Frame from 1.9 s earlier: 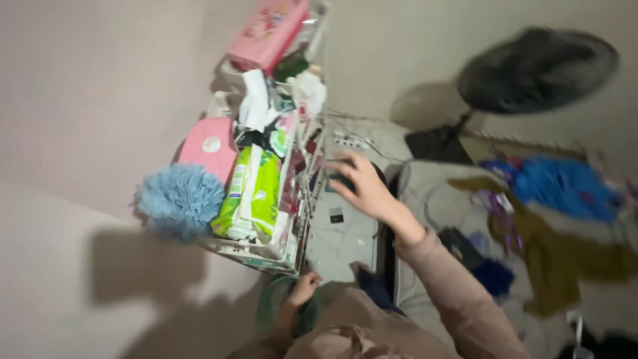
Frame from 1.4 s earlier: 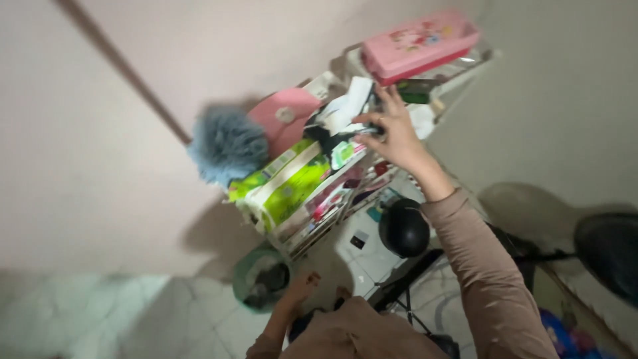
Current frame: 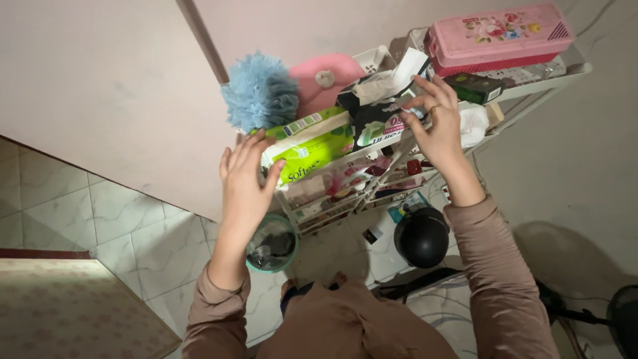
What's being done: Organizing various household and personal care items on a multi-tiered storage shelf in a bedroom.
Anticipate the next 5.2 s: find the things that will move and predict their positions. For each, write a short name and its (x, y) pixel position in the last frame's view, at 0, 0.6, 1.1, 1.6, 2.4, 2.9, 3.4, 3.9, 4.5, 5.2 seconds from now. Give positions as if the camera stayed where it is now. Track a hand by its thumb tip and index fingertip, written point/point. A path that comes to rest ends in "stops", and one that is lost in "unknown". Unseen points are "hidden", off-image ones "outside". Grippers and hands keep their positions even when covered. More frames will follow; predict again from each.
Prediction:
green Softex pad pack: (307, 147) (302, 147) (277, 134) (341, 207) (376, 223) (334, 246) (263, 240) (226, 207) (357, 196) (331, 250)
left hand: (282, 164)/(271, 141) (263, 146)/(260, 147) (227, 147)/(223, 148) (286, 211)/(282, 211) (333, 216)/(330, 212) (312, 276)/(307, 225) (244, 264)/(234, 226) (196, 244)/(175, 197) (311, 231)/(310, 177) (294, 282)/(304, 232)
right hand: (404, 116)/(409, 107) (508, 136)/(523, 127) (476, 160)/(485, 150) (430, 204)/(442, 165) (398, 256)/(397, 203) (365, 260)/(354, 220) (296, 242)/(283, 205) (266, 207)/(242, 166) (391, 217)/(381, 172) (352, 269)/(339, 224)

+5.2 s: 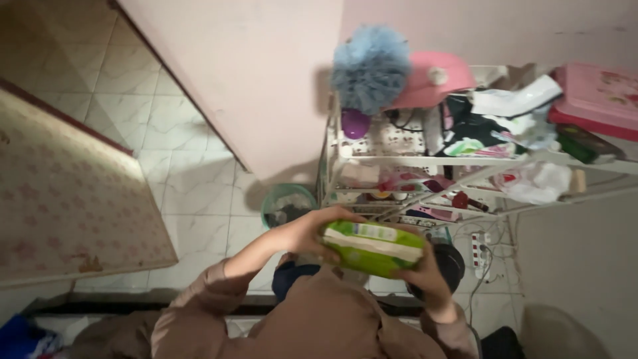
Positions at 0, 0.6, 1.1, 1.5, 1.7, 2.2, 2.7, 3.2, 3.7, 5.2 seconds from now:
green Softex pad pack: (373, 248) (280, 231) (286, 211) (297, 210) stops
torn black floral pad pack: (493, 124) (493, 124) (493, 124) (493, 124) (493, 124) (493, 124) (482, 123) (490, 119) (540, 147) (301, 179)
left hand: (338, 264)/(363, 221) (271, 241)/(264, 223) (281, 216)/(270, 200) (276, 201)/(246, 184) (264, 194)/(249, 179) (314, 178)/(300, 166) (445, 158)/(429, 98) (448, 142)/(445, 86) (487, 185)/(485, 118) (282, 210)/(252, 154)
right hand: (391, 274)/(391, 227) (336, 247)/(332, 218) (361, 245)/(361, 232) (366, 247)/(366, 232) (369, 242)/(367, 228) (524, 167)/(600, 151) (488, 153)/(524, 127) (485, 142)/(507, 127) (533, 172)/(551, 160) (317, 201)/(338, 169)

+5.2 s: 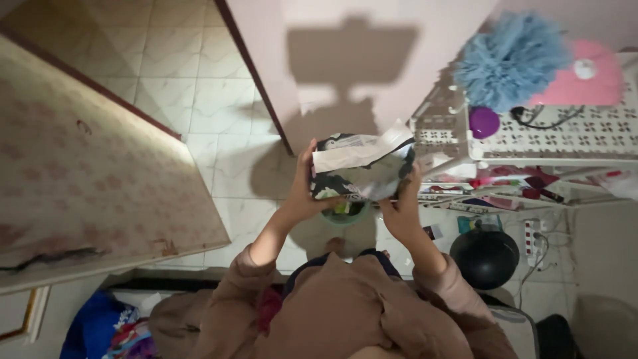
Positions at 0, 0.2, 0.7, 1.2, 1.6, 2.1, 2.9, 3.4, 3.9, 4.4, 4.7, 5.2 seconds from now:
torn black floral pad pack: (362, 168) (352, 171) (349, 194) (337, 203) (350, 198) stops
lilac eyelash case: hidden hidden hidden hidden hidden hidden (507, 132) (507, 132) (507, 132) (527, 136) (565, 163) (629, 211)
left hand: (343, 201)/(314, 143) (334, 198)/(314, 149) (339, 209)/(329, 174) (338, 208)/(328, 175) (352, 214)/(353, 203) (396, 226)/(400, 217) (360, 241)/(358, 238) (381, 253)/(378, 244) (367, 255)/(367, 247) (385, 244)/(385, 234) (449, 232)/(447, 221) (589, 213)/(598, 191)
right hand: (378, 191)/(405, 158) (364, 191)/(380, 165) (361, 207)/(375, 192) (372, 222)/(396, 207) (392, 246)/(409, 241) (418, 253)/(428, 250) (527, 156)/(541, 143) (505, 154)/(509, 152) (506, 149)/(508, 154) (530, 155)/(536, 150) (569, 185)/(572, 185) (585, 227)/(584, 227)

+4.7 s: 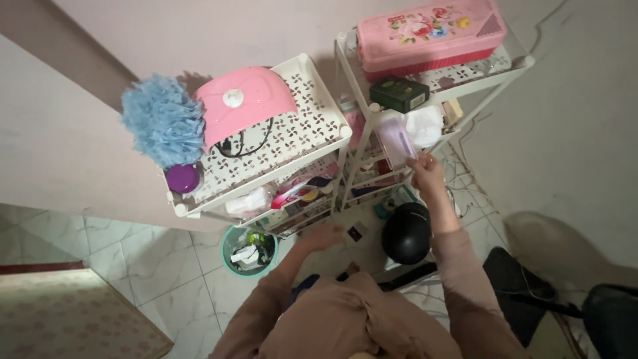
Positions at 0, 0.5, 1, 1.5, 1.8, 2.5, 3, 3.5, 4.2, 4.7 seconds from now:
lilac eyelash case: (396, 142) (434, 174) (377, 199) (340, 211) (315, 220) (289, 228) (398, 178) (373, 134) (336, 105) (336, 107)
left hand: (344, 241)/(343, 229) (407, 189)/(409, 165) (349, 185)/(364, 171) (310, 195)/(326, 183) (287, 206)/(301, 195) (259, 219)/(271, 204) (315, 192)/(329, 178) (335, 168)/(345, 167) (328, 182)/(334, 177) (330, 186)/(335, 180)
right hand: (407, 159)/(412, 156) (415, 201)/(416, 199) (445, 210)/(434, 185) (381, 212)/(379, 198) (355, 216)/(352, 202) (323, 219)/(320, 207) (419, 197)/(421, 188) (390, 148)/(396, 142) (348, 118)/(351, 111) (348, 123)/(356, 116)

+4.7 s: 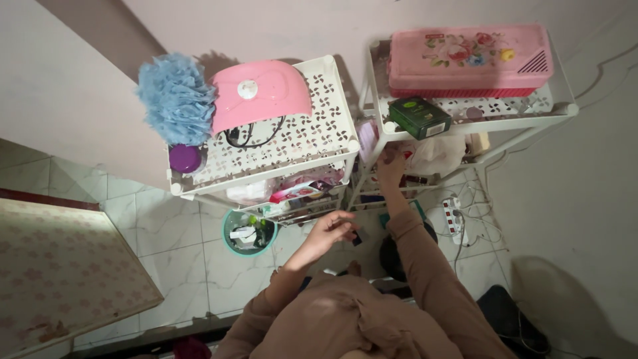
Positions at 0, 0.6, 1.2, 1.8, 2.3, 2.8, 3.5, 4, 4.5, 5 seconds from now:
stack of clear eyelash cases: hidden hidden hidden hidden hidden hidden hidden hidden (377, 121) (411, 151)
left hand: (347, 224)/(353, 217) (346, 225)/(352, 219) (341, 227)/(346, 219) (332, 228)/(337, 221) (328, 223)/(332, 216) (326, 223)/(329, 215) (323, 223)/(328, 215) (327, 222)/(331, 215) (333, 220)/(336, 210) (373, 216)/(377, 208)
right hand: (379, 155)/(389, 149) (382, 150)/(392, 145) (380, 153)/(374, 160) (384, 176)/(379, 171) (380, 174)/(374, 165) (379, 166)/(376, 159) (391, 144)/(390, 148) (385, 134)/(383, 142) (381, 127)/(390, 126) (406, 153)/(430, 141)

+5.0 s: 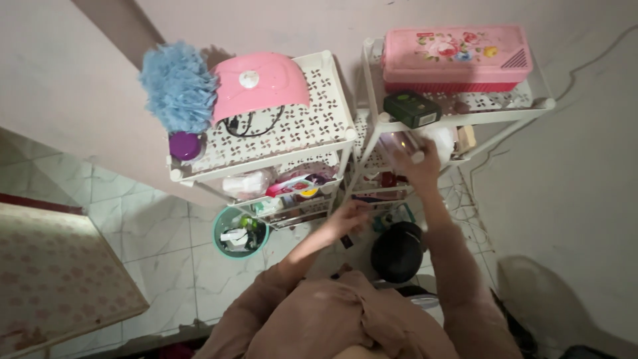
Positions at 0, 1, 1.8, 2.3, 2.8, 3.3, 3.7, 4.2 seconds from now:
stack of clear eyelash cases: (401, 148) (381, 196) (363, 213) (344, 155) (248, 194) (254, 182) (291, 163) (327, 137)
left hand: (365, 213)/(369, 206) (377, 204)/(380, 186) (363, 250)/(362, 179) (352, 204)/(315, 121) (262, 237)/(217, 171) (275, 177)/(258, 133) (313, 166)/(305, 119) (296, 119)/(284, 79)
right hand: (395, 151)/(418, 139) (386, 234)/(450, 199) (371, 265)/(394, 210) (331, 216)/(317, 162) (253, 241)/(236, 183) (279, 162)/(284, 120) (321, 143)/(318, 134) (348, 119)/(339, 118)

